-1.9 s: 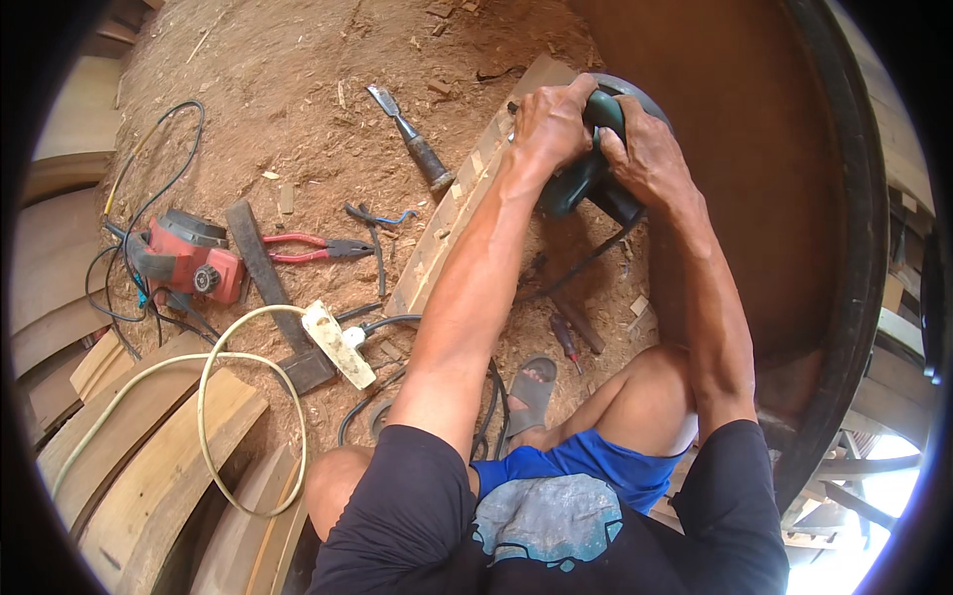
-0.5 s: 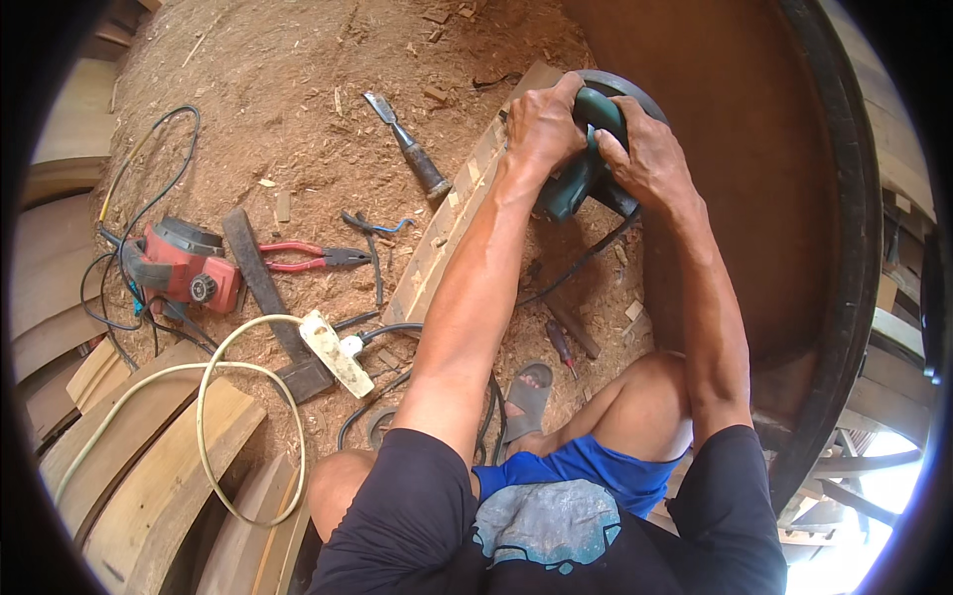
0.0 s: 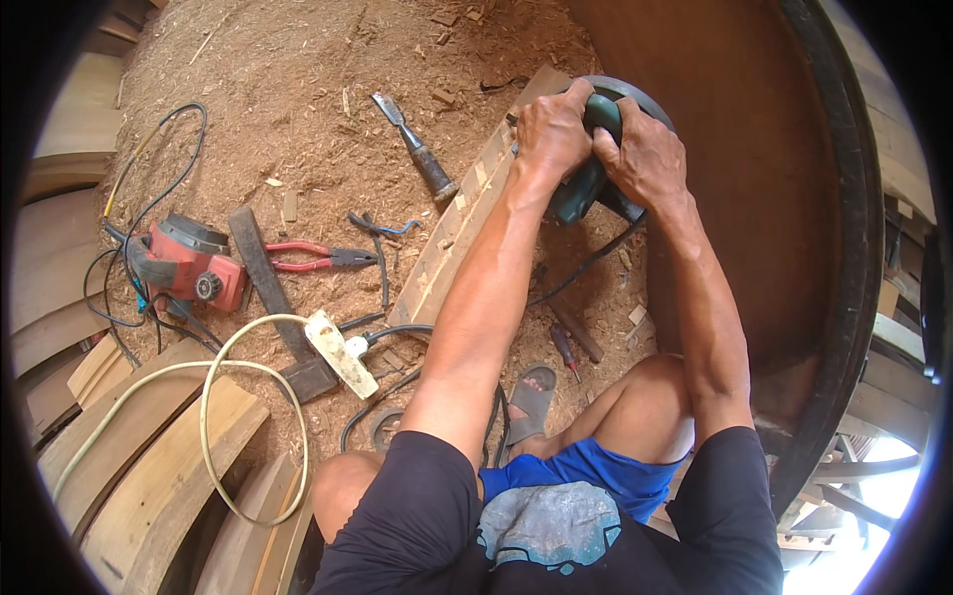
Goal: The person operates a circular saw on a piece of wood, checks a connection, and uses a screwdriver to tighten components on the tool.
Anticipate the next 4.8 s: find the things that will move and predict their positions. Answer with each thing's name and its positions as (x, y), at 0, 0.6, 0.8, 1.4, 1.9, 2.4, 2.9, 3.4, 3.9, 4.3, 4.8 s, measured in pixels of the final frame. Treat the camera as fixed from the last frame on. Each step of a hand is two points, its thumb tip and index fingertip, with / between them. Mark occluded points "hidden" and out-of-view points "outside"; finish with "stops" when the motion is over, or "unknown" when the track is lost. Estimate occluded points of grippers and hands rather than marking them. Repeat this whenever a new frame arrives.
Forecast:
green circular saw: (602, 158) (598, 154) (598, 154) (592, 151) (592, 151) (598, 162) (592, 167) (590, 162) (591, 161) (590, 160) (577, 163)
left hand: (588, 121)/(587, 100) (581, 116)/(578, 92) (582, 115)/(576, 91) (574, 109)/(575, 87) (580, 115)/(570, 89) (580, 133)/(576, 107) (570, 144)/(589, 105) (563, 139)/(583, 102) (566, 137)/(590, 98) (533, 140)/(547, 130) (476, 168)/(462, 175)
right hand: (600, 130)/(618, 116) (592, 127)/(612, 119) (592, 129)/(607, 112) (584, 121)/(609, 114) (592, 131)/(604, 114) (591, 160)/(587, 146) stops

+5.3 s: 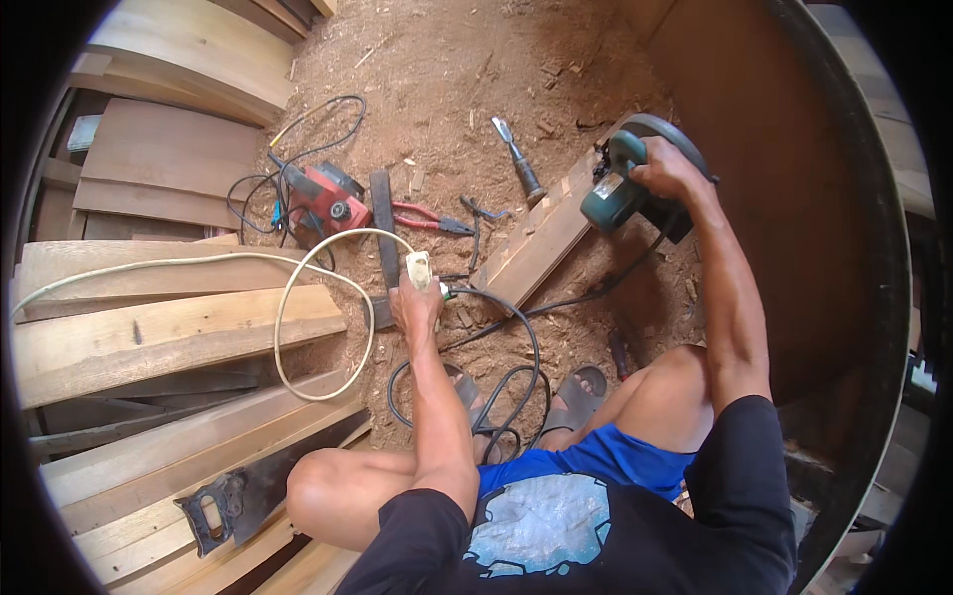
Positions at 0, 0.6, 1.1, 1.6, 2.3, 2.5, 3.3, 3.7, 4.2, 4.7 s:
green circular saw: (637, 176) (697, 225) (655, 252) (642, 253) (665, 282) stops
white power strip with cream cable: (421, 286) (424, 250) (426, 244) (431, 246) (462, 256) (400, 278) (433, 253) stops
black power cord with white plug: (444, 290) (449, 248) (452, 242) (456, 244) (484, 267) (534, 267) (497, 364) (497, 364) (497, 364) hidden
left hand: (433, 277)/(407, 281) (435, 232)/(425, 214) (436, 227)/(425, 209) (439, 225)/(430, 207) (477, 239)/(475, 232) (415, 252)/(401, 245) (595, 377)/(583, 374) (610, 388)/(595, 384) (608, 389)/(587, 390) (517, 293)/(526, 270)
right hand: (634, 176)/(637, 162) (679, 224)/(678, 212) (601, 280)/(606, 269) (596, 291)/(599, 286) (478, 295)/(499, 280) (531, 278)/(555, 272) (617, 412)/(625, 394) (620, 417)/(632, 413) (618, 421)/(633, 419) (738, 281)/(734, 279)

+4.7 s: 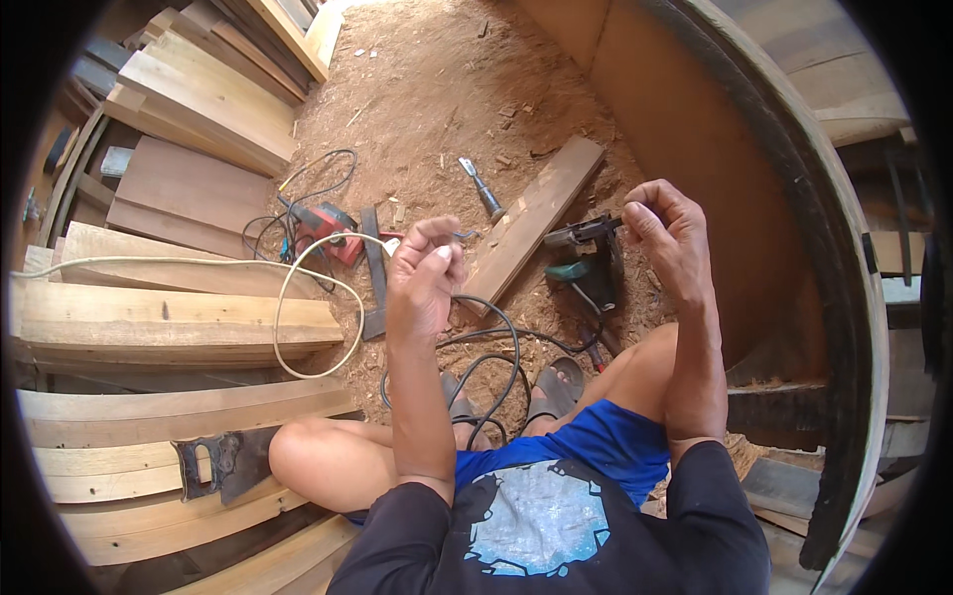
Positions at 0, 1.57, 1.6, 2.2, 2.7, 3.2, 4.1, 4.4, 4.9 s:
green circular saw: (585, 259) (587, 253) (589, 253) (600, 252) (625, 239) (606, 212) (635, 267) (616, 277) (615, 327)
black power cord with white plug: hidden (288, 168) (289, 184) (318, 195) stops
left hand: (449, 249)/(454, 232) (347, 233)/(332, 217) (351, 239)/(335, 222) (487, 251)/(476, 232) (499, 249)/(490, 231) (571, 176)/(568, 141) (674, 152)/(657, 152) (633, 156)/(620, 155) (568, 231)/(621, 277)
right hand: (626, 209)/(625, 210) (557, 292)/(556, 282) (558, 293)/(558, 284) (571, 289)/(571, 286) (615, 233)/(617, 222) (639, 222)/(630, 206) (746, 295)/(703, 253) (695, 322)/(668, 273) (578, 349)/(568, 312)

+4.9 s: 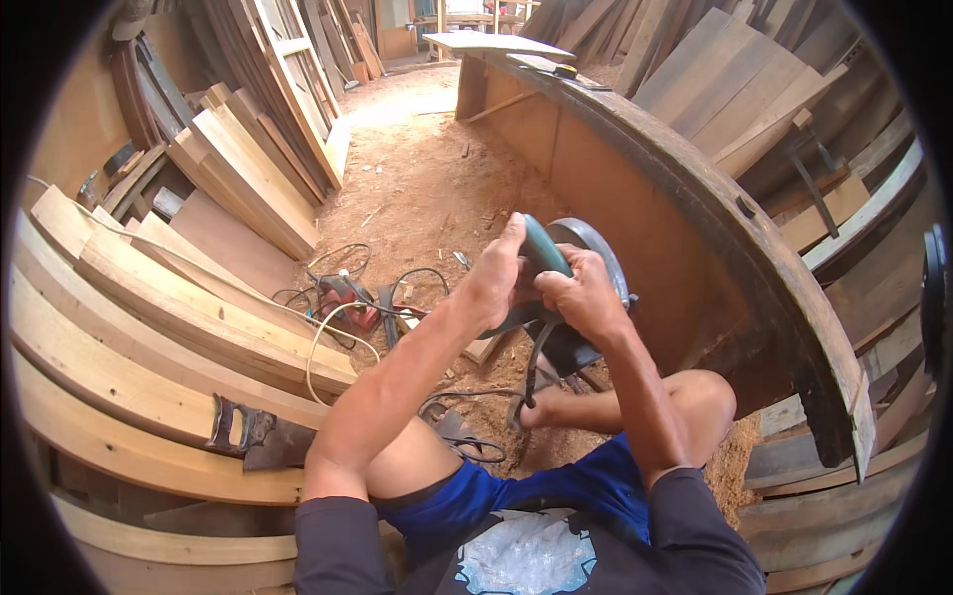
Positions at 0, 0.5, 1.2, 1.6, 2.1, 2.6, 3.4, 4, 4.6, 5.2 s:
green circular saw: (563, 283) (536, 263) (575, 324) (551, 315) (569, 330) (492, 369) (485, 383) (490, 383) (403, 358) (428, 342)
screwdriver with red collar: hidden hidden hidden hidden hidden hidden hidden hidden (580, 388) (549, 361)
left hand: (524, 222)/(558, 251) (479, 190)/(512, 220) (528, 304)/(536, 287) (499, 310)/(505, 285) (529, 354)/(528, 308) (478, 405)/(460, 369) (478, 417)/(463, 368) (453, 390)/(454, 371) (338, 381)/(349, 374) (389, 374)/(391, 342)
right hand: (540, 282)/(532, 271) (505, 310)/(492, 249) (630, 352)/(631, 355) (583, 403)/(594, 387) (586, 392)/(594, 384) (530, 284)/(536, 281) (575, 309)/(571, 314) (616, 337)/(615, 339) (565, 374)/(565, 373) (558, 378)/(559, 369)

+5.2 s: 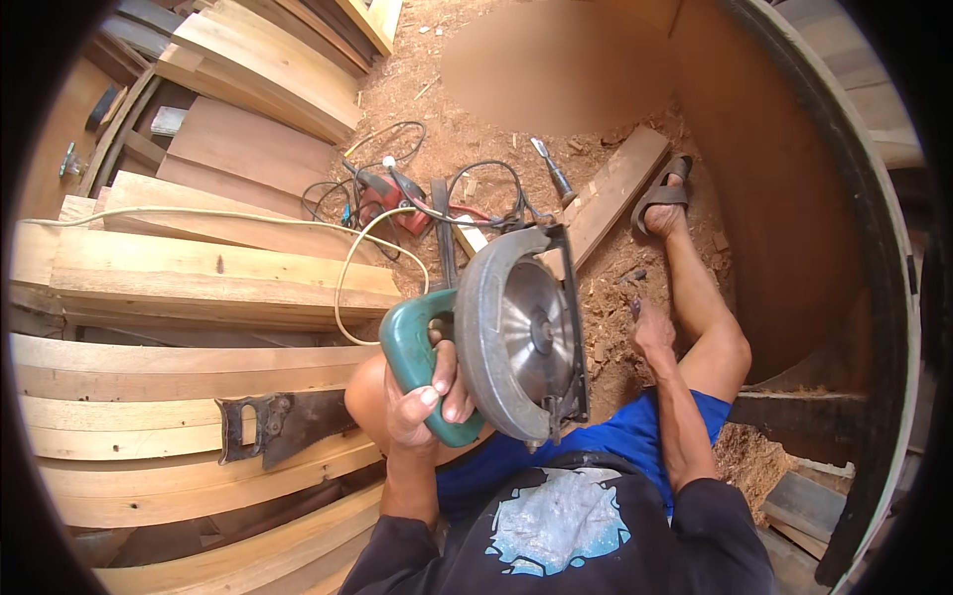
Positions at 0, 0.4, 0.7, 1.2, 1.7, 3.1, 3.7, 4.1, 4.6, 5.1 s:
green circular saw: (491, 339) (639, 336) (692, 351) (680, 333) (666, 343) (638, 317) (644, 334) (649, 343) (654, 356) (664, 358)
screwdriver with red collar: (636, 309) (800, 269) (833, 313) (803, 338) (771, 350) (760, 254) (766, 299) (782, 331) (786, 350) (789, 357)
left hand: (429, 396)/(435, 329) (561, 404)/(590, 299) (638, 370)/(673, 289) (671, 250)/(675, 275) (654, 261)/(657, 285) (666, 191)/(659, 247) (653, 257)/(652, 258) (577, 320)/(601, 272) (566, 346)/(587, 211) (504, 430)/(535, 290)
right hand: (639, 323)/(642, 313) (805, 269)/(807, 257) (851, 358)/(848, 327) (811, 388)/(817, 340) (792, 396)/(790, 350) (741, 296)/(731, 266) (741, 343)/(732, 314) (746, 351)/(737, 347) (737, 365)/(739, 374) (738, 369)/(742, 376)

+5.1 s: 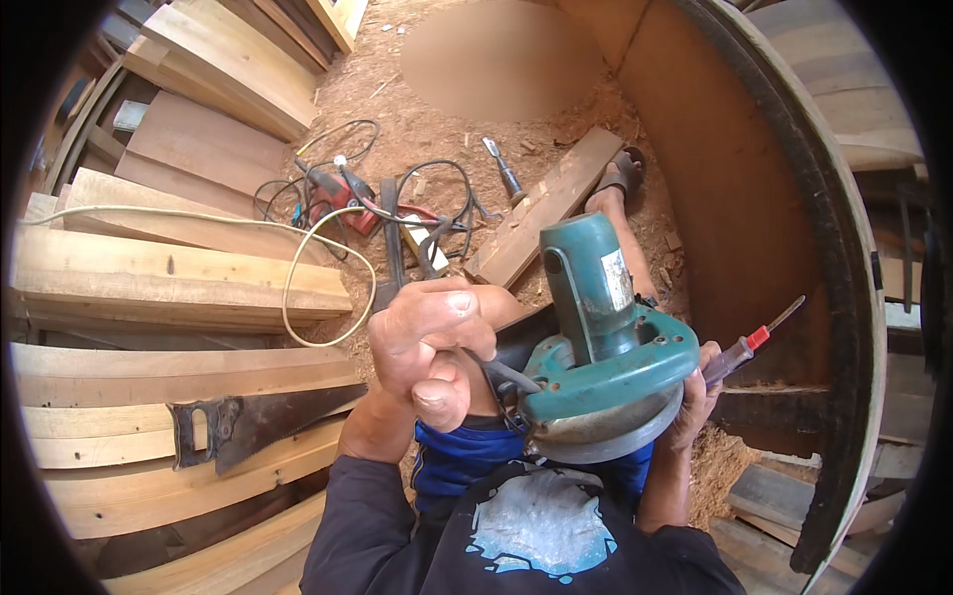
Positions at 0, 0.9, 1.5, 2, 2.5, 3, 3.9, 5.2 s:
green circular saw: (603, 357) (609, 364) (608, 361) (605, 359) (606, 317) (625, 341) (607, 317) (614, 380)
screwdriver with red collar: (742, 351) (738, 361) (734, 360) (731, 357) (757, 307) (755, 366) (721, 365) (686, 230)
left hand: (428, 435)/(454, 291) (519, 405)/(530, 369) (506, 409)/(514, 385) (521, 417)/(547, 378) (599, 287)/(615, 225) (622, 327)/(628, 242) (615, 232)/(614, 222) (545, 469)/(626, 446)
right hand: (687, 365)/(693, 372) (686, 375)/(688, 381) (681, 375)/(688, 384) (680, 373)/(686, 381) (723, 330)/(724, 322) (752, 410)/(764, 365) (724, 401)/(738, 362) (650, 276)/(631, 254)

